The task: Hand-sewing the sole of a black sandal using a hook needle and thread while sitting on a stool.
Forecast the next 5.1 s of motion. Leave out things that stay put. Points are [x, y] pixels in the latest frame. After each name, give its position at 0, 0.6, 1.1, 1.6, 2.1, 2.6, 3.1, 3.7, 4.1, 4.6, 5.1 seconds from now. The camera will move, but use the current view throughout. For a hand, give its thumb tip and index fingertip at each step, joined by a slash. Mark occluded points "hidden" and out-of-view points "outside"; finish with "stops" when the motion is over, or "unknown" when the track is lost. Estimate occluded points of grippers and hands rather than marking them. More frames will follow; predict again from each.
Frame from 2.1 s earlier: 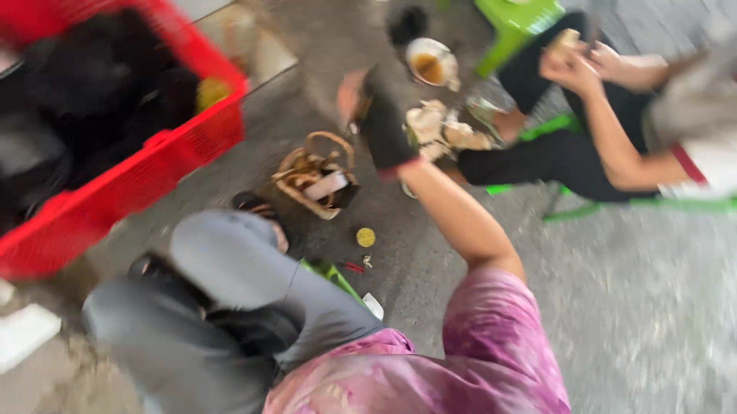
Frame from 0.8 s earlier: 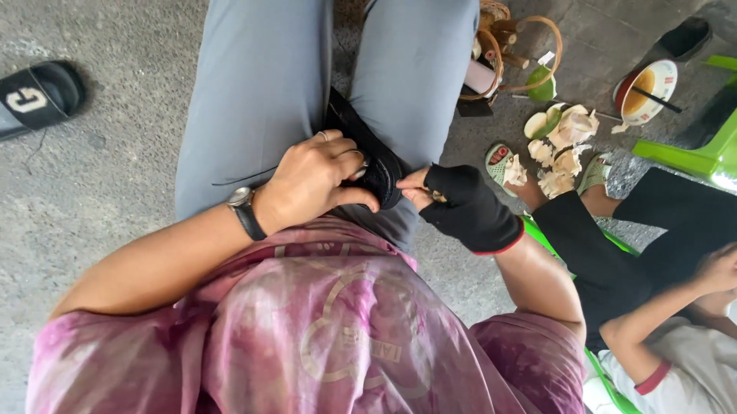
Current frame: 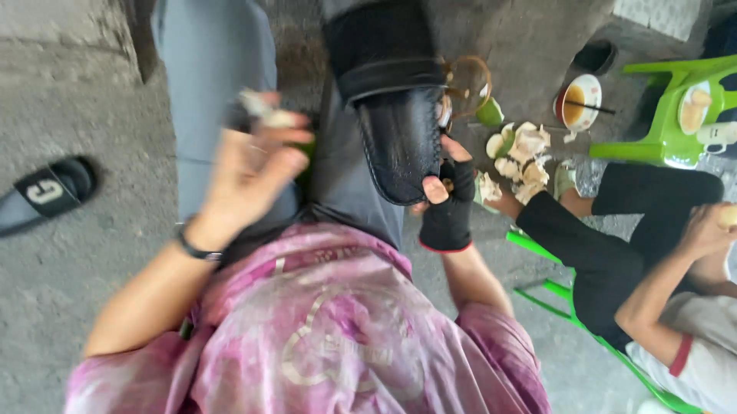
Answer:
black slide sandal with stitched sole: [389, 94] [415, 39] [398, 65] [389, 64] [389, 52] [345, 142] [333, 132] [339, 109] [339, 118] [337, 128] [336, 116]
hook needle with wooden handle: [444, 184] [395, 187] [402, 190] [402, 183] [393, 189] [395, 194] [378, 190] [376, 176] [391, 205] [391, 220] [402, 197]
black sewing thread: [201, 161] [218, 163] [235, 157] [238, 152] [236, 147] [236, 154] [236, 161] [252, 153] [243, 149] [248, 155] [213, 154]
left hand: [297, 159]/[272, 101] [352, 175]/[328, 115] [329, 168]/[338, 135] [330, 171]/[337, 127] [333, 165]/[333, 126] [328, 178]/[324, 175] [315, 180]/[328, 131] [344, 194]/[345, 158] [327, 182]/[341, 164] [355, 220]/[346, 213] outside
right hand: [424, 179]/[439, 142] [369, 169]/[425, 138] [376, 172]/[417, 141] [378, 170]/[423, 140] [371, 169]/[416, 144] [377, 183]/[388, 160] [357, 187]/[367, 155] [350, 177]/[359, 143] [372, 208]/[366, 204] [365, 230]/[365, 227] [401, 204]/[394, 174]

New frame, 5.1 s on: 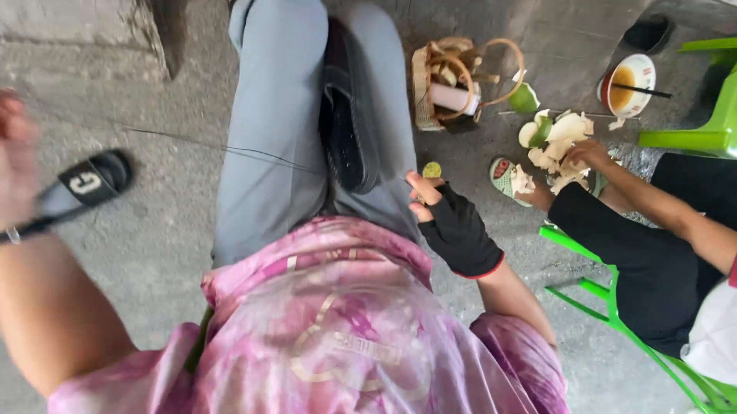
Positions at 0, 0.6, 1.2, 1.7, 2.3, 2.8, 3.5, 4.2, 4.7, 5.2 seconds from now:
black slide sandal with stitched sole: [348, 109] [342, 117] [349, 103] [348, 112] [344, 123] [344, 129] [354, 136] [351, 132] [352, 135] [347, 125]
hook needle with wooden handle: [417, 195] [387, 189] [383, 170] [388, 185] [383, 191] [385, 207] [392, 205] [382, 200] stops
black sewing thread: [230, 148] [255, 155] [259, 150] [250, 157] [233, 179] [244, 167] [251, 170] [250, 170] [250, 174] [246, 177]
left hand: [11, 82]/[11, 94] [349, 196]/[327, 180] [375, 184]/[356, 162] [370, 185]/[347, 155] [353, 206]/[364, 203] [357, 202]/[357, 179] [357, 212]/[362, 180] [370, 228]/[345, 211] [361, 226]/[343, 208] [356, 198]/[358, 187]
right hand: [416, 202]/[408, 171] [403, 198]/[374, 173] [391, 183]/[373, 153] [374, 193]/[382, 158] [381, 195]/[382, 178] [381, 207]/[387, 200] [384, 210]/[387, 190] [384, 202]/[386, 188] stops

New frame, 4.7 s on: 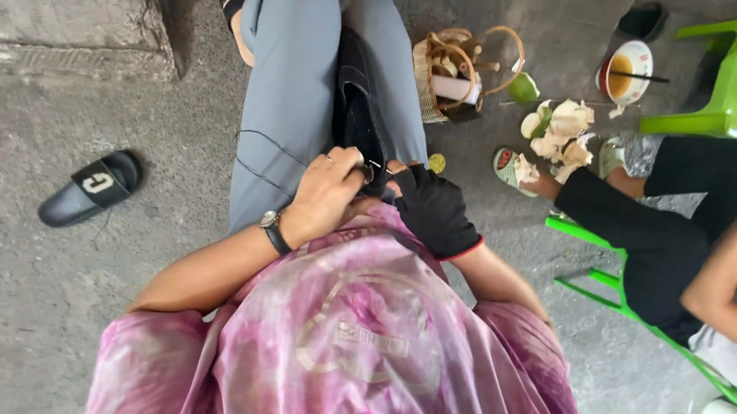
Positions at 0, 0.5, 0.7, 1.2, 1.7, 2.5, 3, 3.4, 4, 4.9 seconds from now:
black slide sandal with stitched sole: [359, 113] [355, 103] [359, 107] [355, 110] [354, 112] [361, 120] [359, 106] [356, 105] [355, 95] [354, 97]
hook needle with wooden handle: [386, 171] [391, 171] [389, 168] [421, 183] [411, 181] [414, 179] [416, 178] [405, 169] [419, 186] [401, 165]
black sewing thread: [263, 155] [260, 157] [258, 159] [260, 160] [254, 154] [259, 134] [262, 120] [253, 153] [276, 151] [275, 140]
left hand: [373, 203]/[354, 186] [368, 172]/[369, 162] [379, 180]/[371, 153] [365, 183]/[338, 186] [363, 190]/[347, 180] [332, 151]/[310, 150] [355, 180]/[340, 166] [368, 159]/[350, 175] [383, 173]/[363, 163] [380, 179]/[359, 161]
right hand: [391, 185]/[393, 159] [392, 180]/[393, 160] [396, 179]/[391, 159] [404, 191]/[400, 174] [393, 182]/[394, 179] [484, 198]/[488, 182] [399, 182]/[400, 142] [397, 167]/[387, 152] [395, 184]/[395, 163] [423, 171]/[383, 152]

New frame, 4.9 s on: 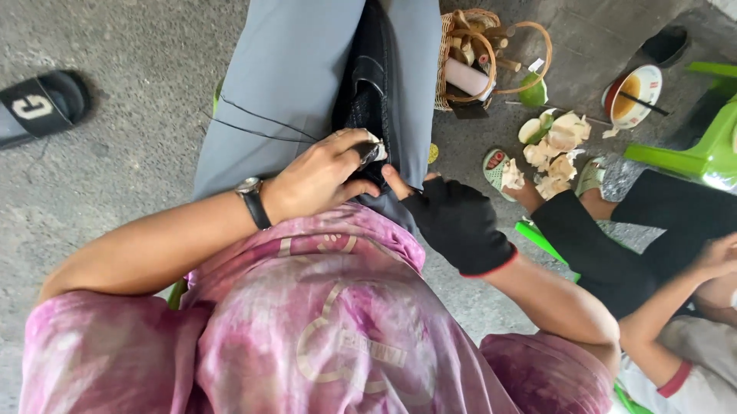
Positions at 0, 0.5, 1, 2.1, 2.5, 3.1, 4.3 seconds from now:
black slide sandal with stitched sole: [366, 98] [359, 110] [360, 114] [370, 120] [370, 120] [361, 113] [354, 111]
hook needle with wooden handle: [403, 187] [385, 204] [376, 198] [377, 225] [381, 218] [387, 208] [394, 202]
black sewing thread: [263, 123] [250, 125] [266, 119] [258, 145] [287, 136] [405, 107] [256, 157]
left hand: [376, 191]/[356, 167] [354, 204]/[334, 198] [360, 200]/[351, 176] [358, 225]/[332, 201] [168, 77]/[156, 54] [354, 193]/[323, 203] [168, 122]/[157, 107]
right hand: [426, 199]/[387, 169] [373, 212]/[384, 186] [371, 208]/[382, 188] [369, 235]/[370, 217] [583, 174]/[601, 169] [380, 195]/[373, 174] [403, 203]/[377, 183]

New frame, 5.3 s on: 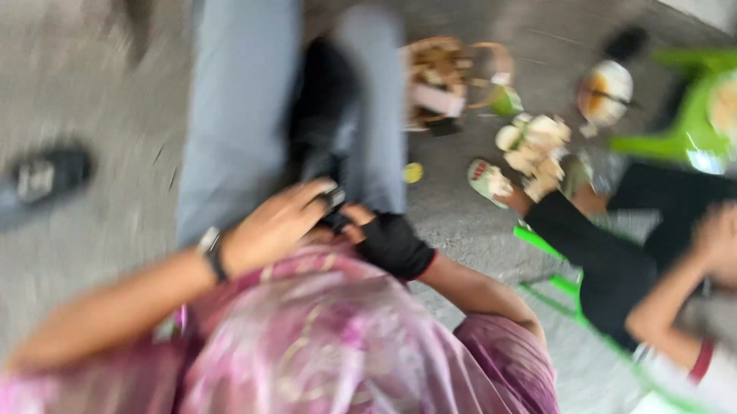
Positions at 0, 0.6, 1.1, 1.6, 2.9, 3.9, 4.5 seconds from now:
black slide sandal with stitched sole: [322, 127] [318, 144] [328, 147] [323, 137] [321, 132] [327, 138] [310, 136]
hook needle with wooden handle: hidden [328, 214] [363, 224] [356, 220] [346, 221] [350, 212] [346, 221]
black sewing thread: hidden hidden [256, 199] [222, 181] [223, 180] [216, 191] hidden
left hand: [331, 239]/[324, 207] [211, 161]/[173, 135] [206, 178]/[192, 152] [338, 230]/[317, 203] [334, 234]/[325, 187] [342, 241]/[331, 235] [293, 222]/[295, 194]
right hand: [349, 228]/[346, 207] [339, 229]/[333, 203] [359, 231]/[361, 213] [356, 228]/[350, 204] [353, 225]/[334, 206] [349, 221]/[349, 199] [353, 231]/[349, 215]

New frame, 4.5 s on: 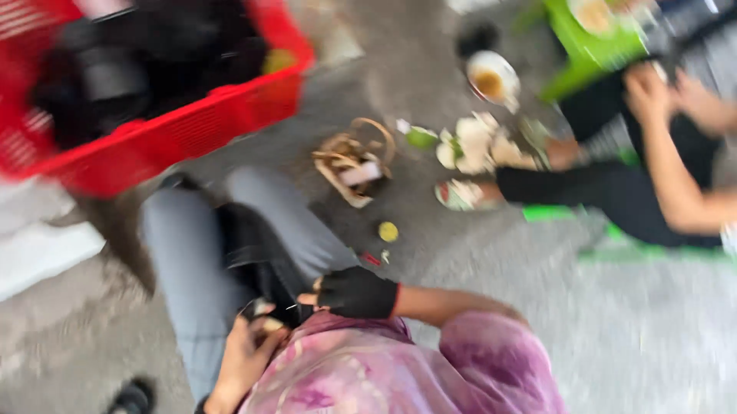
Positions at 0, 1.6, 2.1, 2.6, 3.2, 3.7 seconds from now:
black slide sandal with stitched sole: [256, 262] [260, 252] [264, 256] [267, 265] [267, 252] [269, 259]
hook needle with wooden handle: [302, 305] hidden [298, 309] [317, 300] [336, 290] [330, 294]
black sewing thread: hidden hidden hidden [332, 269] [142, 336] [197, 363]
right hand: [315, 309]/[300, 299] [310, 322]/[311, 319] [307, 327]/[301, 322] [428, 173]/[431, 159] [326, 297]/[318, 294] [318, 300]/[313, 300]

